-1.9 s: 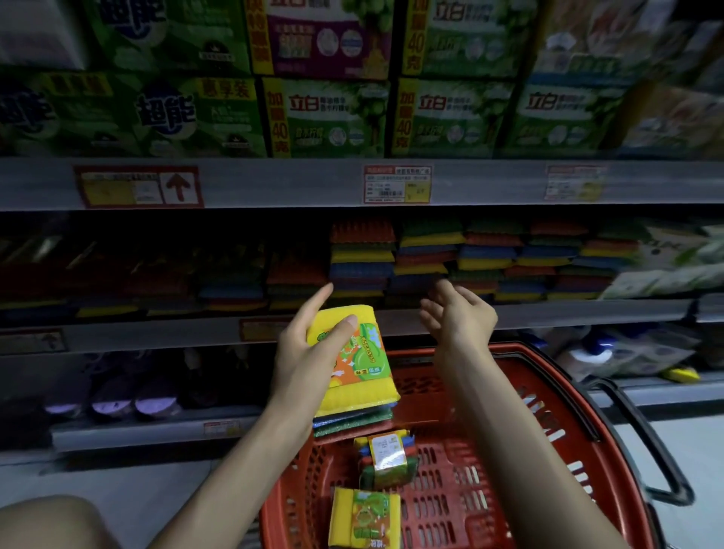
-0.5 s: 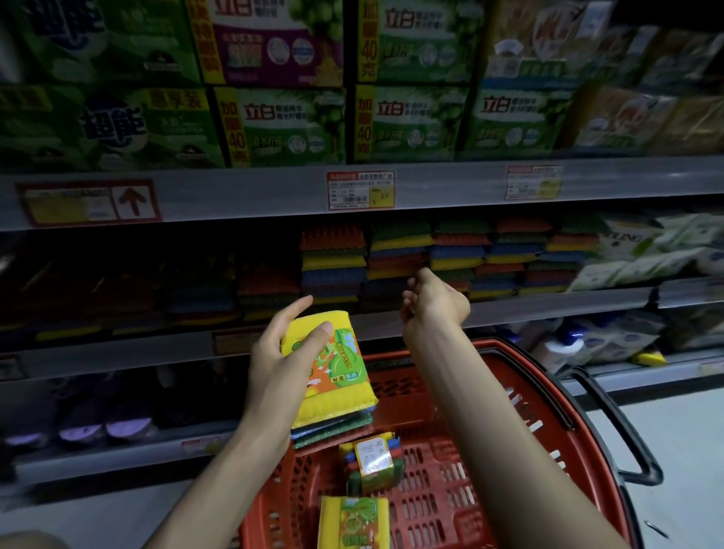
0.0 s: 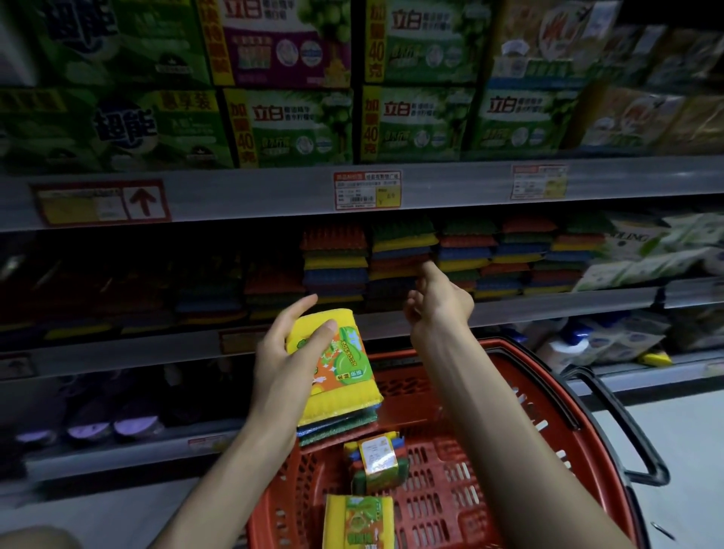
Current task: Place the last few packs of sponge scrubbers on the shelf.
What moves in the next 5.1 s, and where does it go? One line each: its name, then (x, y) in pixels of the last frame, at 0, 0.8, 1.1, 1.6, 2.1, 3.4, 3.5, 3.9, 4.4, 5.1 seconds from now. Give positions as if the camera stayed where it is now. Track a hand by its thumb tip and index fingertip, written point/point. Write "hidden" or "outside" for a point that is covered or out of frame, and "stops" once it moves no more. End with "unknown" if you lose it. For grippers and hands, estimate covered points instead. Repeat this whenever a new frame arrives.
sponge scrubber pack with yellow and red faces: (334, 374) (334, 353) (337, 349) (336, 350) (319, 361) (396, 365) (397, 363) (340, 347) (258, 379) (241, 404)
left hand: (334, 322)/(322, 293) (338, 303)/(291, 284) (341, 298)/(299, 278) (345, 298)/(312, 274) (319, 305)/(297, 287) (325, 301)/(299, 272) (322, 302)/(297, 270) (321, 365)/(319, 345) (214, 379)/(249, 372) (231, 394)/(233, 350)
right hand: (417, 266)/(415, 279) (413, 271)/(409, 280) (392, 284)/(393, 294) (371, 284)/(375, 296) (371, 299)/(366, 304) (384, 336)/(389, 330) (384, 337)/(390, 328) (339, 332)/(344, 315) (306, 402)/(271, 381) (275, 353)/(255, 316)

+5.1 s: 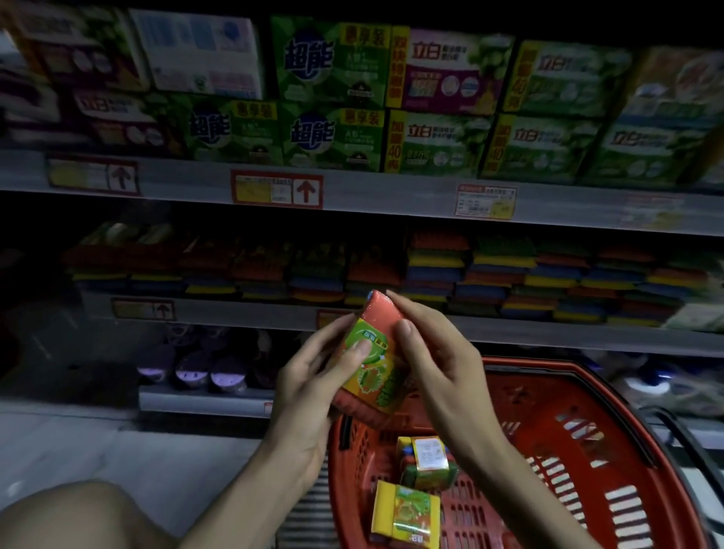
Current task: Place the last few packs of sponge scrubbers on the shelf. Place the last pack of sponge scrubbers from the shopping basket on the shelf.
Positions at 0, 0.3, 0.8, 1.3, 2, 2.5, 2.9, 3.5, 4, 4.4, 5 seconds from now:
sponge scrubber pack with yellow and red faces: (371, 360) (375, 367) (370, 331) (366, 276) (378, 262) (377, 257) stops
left hand: (367, 350)/(362, 318) (378, 354)/(366, 316) (350, 310)/(363, 308) (328, 281)/(337, 282) (348, 299)/(350, 272) (353, 289)/(342, 264) (358, 278)/(339, 257) (360, 279)/(337, 256) (355, 282)/(343, 260) (358, 278)/(349, 256) (359, 279)/(341, 255)
right hand: (404, 324)/(390, 292) (402, 335)/(385, 304) (408, 332)/(457, 280) (392, 308)/(399, 302) (401, 281)/(405, 278) (400, 293)/(410, 260) (399, 292)/(410, 259) (396, 289)/(410, 254) (394, 289)/(413, 255) (396, 287)/(413, 255) (405, 288)/(416, 256)

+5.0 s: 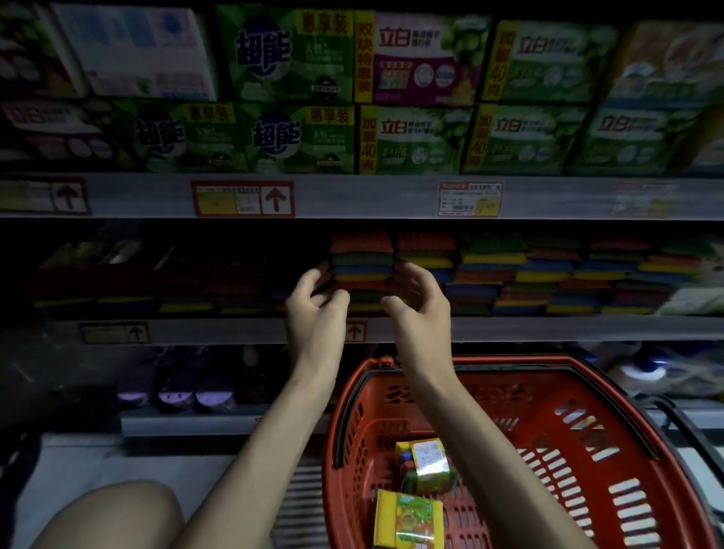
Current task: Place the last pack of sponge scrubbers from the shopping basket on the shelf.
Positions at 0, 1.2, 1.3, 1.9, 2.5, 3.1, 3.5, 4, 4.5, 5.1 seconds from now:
sponge scrubber pack with green face: (424, 465) (427, 462) (423, 461) (449, 461) (489, 429) (423, 387) (339, 384) (278, 323) (245, 279) (276, 262)
left hand: (342, 288)/(322, 263) (421, 535)/(418, 455) (413, 535)/(409, 462) (434, 491)/(412, 451) (478, 437)/(451, 392) (419, 382)/(389, 360) (293, 320)/(326, 340) (268, 377)/(252, 350) (236, 328)/(212, 286) (258, 306)/(243, 276)
right hand: (390, 295)/(401, 259) (441, 479)/(432, 433) (441, 482)/(432, 432) (466, 484)/(472, 442) (520, 381)/(507, 342) (481, 375)/(455, 341) (404, 401)/(392, 340) (287, 358)/(329, 334) (269, 344)/(279, 306) (299, 331)/(299, 283)

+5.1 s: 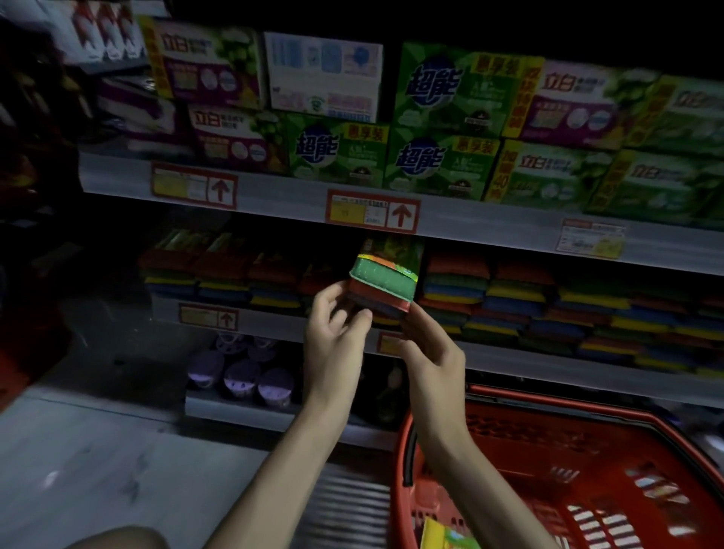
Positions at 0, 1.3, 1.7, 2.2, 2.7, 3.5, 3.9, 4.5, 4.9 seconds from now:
sponge scrubber pack with yellow and red faces: (447, 538) (447, 538) (447, 538) (447, 538) (447, 538) outside outside (518, 451) (440, 397)
left hand: (365, 312)/(354, 282) (380, 303)/(347, 272) (382, 304)/(352, 273) (380, 306)/(352, 275) (411, 371)/(407, 336) (435, 504)/(438, 461) (437, 503)/(438, 456) (475, 417)/(470, 415) (399, 348)/(441, 372)
right hand: (401, 342)/(406, 296) (400, 311)/(429, 276) (402, 311)/(429, 278) (407, 314)/(431, 277) (439, 371)/(455, 333) outside/(464, 532) outside/(462, 530) (543, 490)/(565, 423) (485, 426)/(480, 404)

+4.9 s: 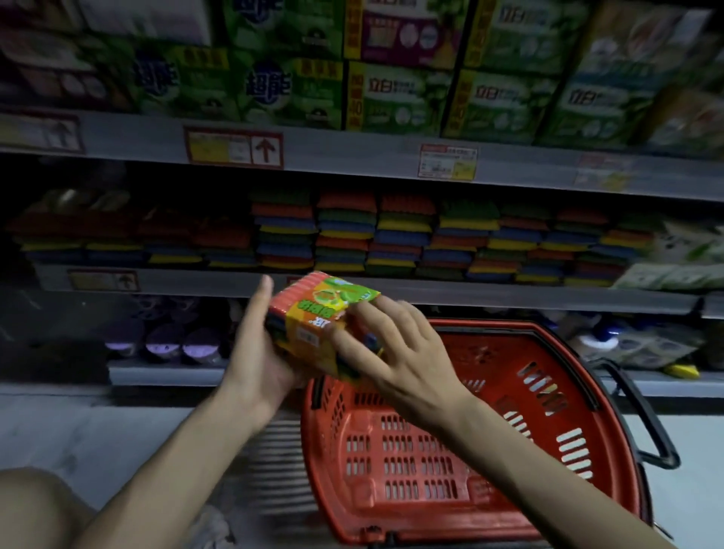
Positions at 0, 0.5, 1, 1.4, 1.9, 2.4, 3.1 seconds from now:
sponge scrubber pack with yellow and red faces: (322, 323) (236, 272) (160, 237) (181, 214) (187, 209) (208, 209) (208, 209)
left hand: (272, 280)/(325, 301) (189, 272)/(222, 265) (152, 245)/(154, 248) (135, 225)/(148, 219) (148, 227)/(152, 221) (148, 237)/(158, 220) (177, 244)/(170, 222)
right hand: (354, 339)/(340, 319) (291, 299)/(306, 227) (171, 287)/(191, 273) (207, 260)/(217, 246) (213, 236)/(218, 226) (238, 235)/(242, 234) (248, 239)/(248, 233)

